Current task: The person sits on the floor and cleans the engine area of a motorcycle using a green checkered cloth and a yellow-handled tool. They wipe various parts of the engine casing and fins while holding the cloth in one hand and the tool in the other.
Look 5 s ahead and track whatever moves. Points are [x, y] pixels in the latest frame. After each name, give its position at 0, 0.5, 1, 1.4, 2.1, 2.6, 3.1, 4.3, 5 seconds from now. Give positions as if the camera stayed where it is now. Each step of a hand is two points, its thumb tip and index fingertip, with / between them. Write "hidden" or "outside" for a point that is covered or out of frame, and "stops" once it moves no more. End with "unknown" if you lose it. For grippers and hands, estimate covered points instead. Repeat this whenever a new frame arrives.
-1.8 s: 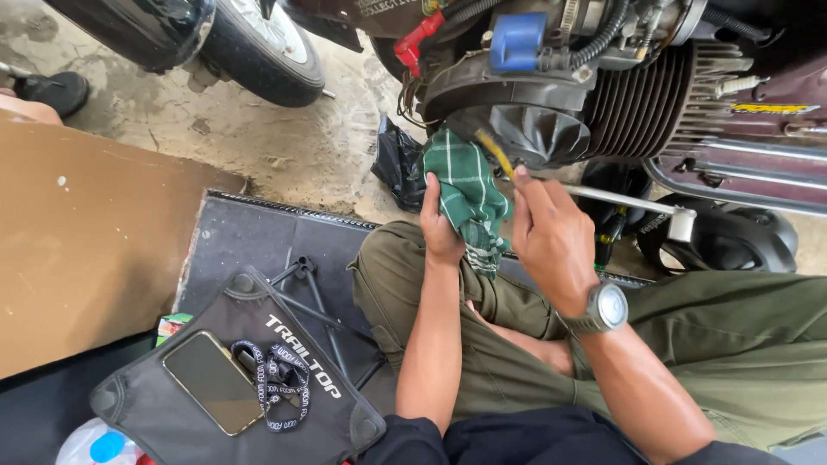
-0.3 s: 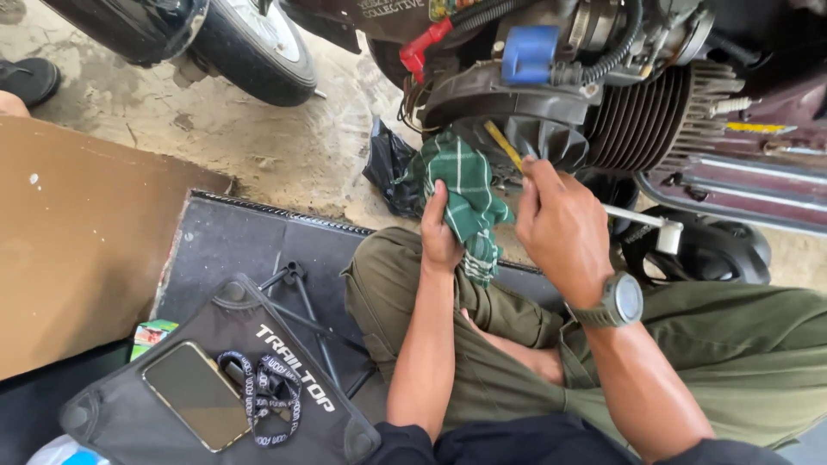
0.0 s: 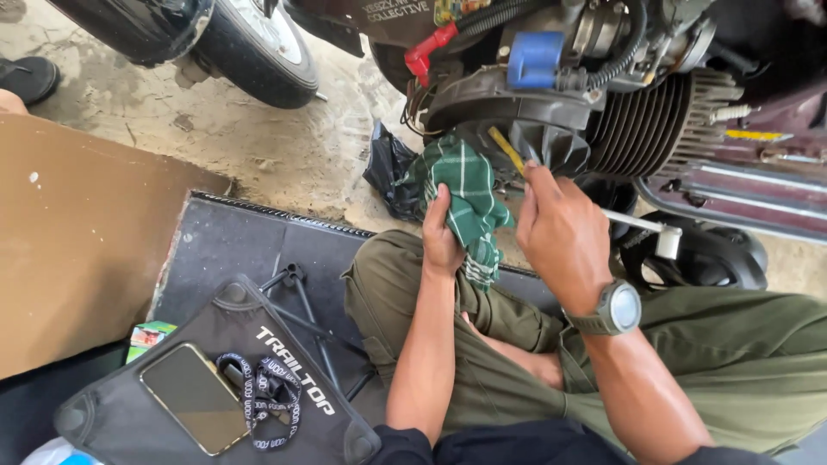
green checkered cloth: [467, 199] [465, 200] [464, 200] [466, 198] [466, 201] [467, 204] [444, 207] [468, 190] [504, 164]
yellow-handled brush: [512, 155] [500, 146] [498, 145] [503, 147] [521, 164] [501, 155] [556, 211] [626, 252] [614, 241]
left hand: [446, 179]/[471, 190] [445, 178]/[470, 190] [444, 176]/[465, 201] [443, 173]/[462, 205] [449, 177]/[474, 195] [449, 178]/[471, 196] [417, 188]/[414, 171] [425, 144]/[423, 144] [513, 145]/[482, 120]
right hand: [528, 185]/[522, 170] [522, 182]/[519, 162] [517, 181]/[513, 162] [523, 186]/[518, 164] [531, 191]/[529, 179] [519, 188]/[517, 171] [573, 241]/[563, 223] [633, 271]/[632, 252] [616, 257]/[624, 240]

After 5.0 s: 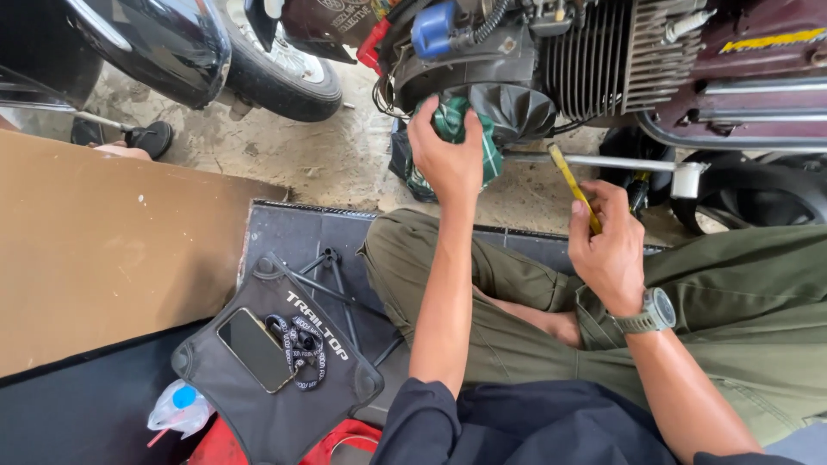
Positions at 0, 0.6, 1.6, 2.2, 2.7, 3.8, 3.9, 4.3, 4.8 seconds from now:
green checkered cloth: [463, 133] [451, 154] [442, 166] [444, 164] [443, 163] [447, 164] [447, 166] [447, 163] [449, 159]
yellow-handled brush: [574, 187] [565, 187] [481, 134] [481, 132] [483, 114] [484, 120] [497, 132] [499, 133] [490, 117]
left hand: [468, 114]/[432, 98] [401, 117]/[393, 115] [427, 147]/[418, 136] [437, 147]/[425, 132] [436, 147]/[425, 133] [428, 147]/[416, 146] [428, 148]/[418, 146] [430, 147]/[422, 138] [433, 144]/[420, 136]
right hand: [579, 202]/[583, 185] [568, 207]/[574, 187] [500, 163]/[489, 144] [499, 167]/[489, 146] [502, 152]/[496, 134] [501, 153]/[496, 140] [509, 164]/[503, 152] [511, 162]/[503, 150] [508, 153]/[501, 144]

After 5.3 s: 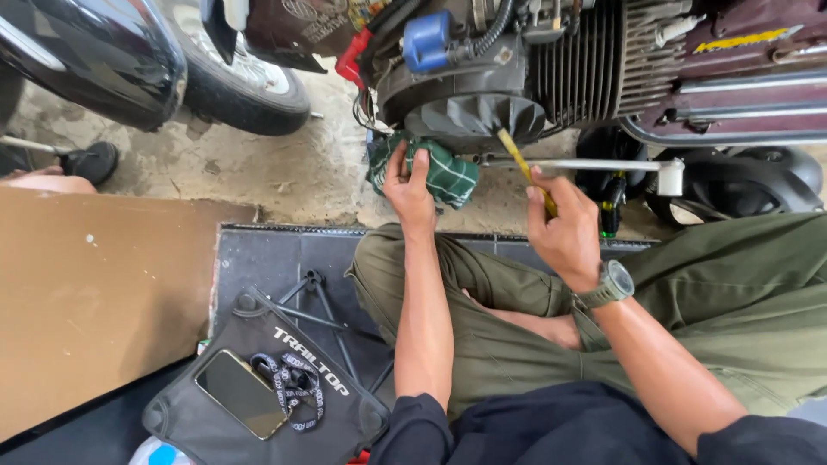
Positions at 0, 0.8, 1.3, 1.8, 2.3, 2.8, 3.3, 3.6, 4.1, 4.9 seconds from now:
yellow-handled brush: [525, 168] [527, 100] [525, 84] [511, 91] [504, 107] [518, 82] [534, 119] [544, 134] [556, 112] [538, 132]
right hand: [534, 185]/[530, 176] [548, 120]/[541, 113] [548, 101]/[546, 97] [540, 102]/[536, 99] [538, 102]/[538, 104] [547, 95]/[542, 87] [560, 127]/[555, 122] [567, 146]/[565, 143] [574, 134]/[570, 130] [560, 159]/[556, 155]

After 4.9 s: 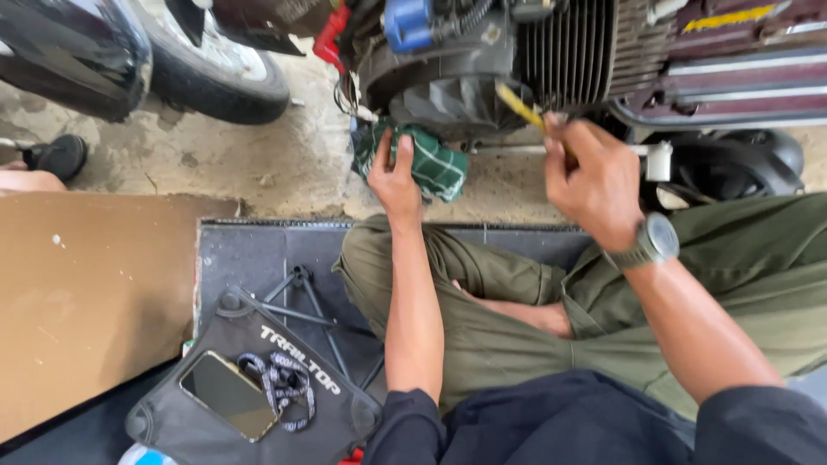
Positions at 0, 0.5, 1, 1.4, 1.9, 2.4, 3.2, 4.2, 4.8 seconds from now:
green checkered cloth: [419, 159] [419, 160] [444, 154] [458, 144] [457, 151] [470, 135] [463, 139] [456, 145] [458, 128]
yellow-handled brush: [532, 116] [540, 107] [607, 162] [614, 170] [601, 165] [517, 131] [515, 135] [506, 124] [515, 117]
left hand: [407, 145]/[389, 136] [405, 142]/[383, 137] [483, 127]/[464, 112] [489, 151]/[492, 131] [485, 162]/[482, 145] [468, 128]/[456, 105] stops
right hand: [556, 144]/[551, 140] [558, 132]/[550, 129] [618, 177]/[615, 167] [624, 184]/[623, 171] [600, 187]/[607, 166] [528, 166]/[519, 154] [524, 160]/[518, 159] [516, 155]/[508, 146] [522, 160]/[514, 150]

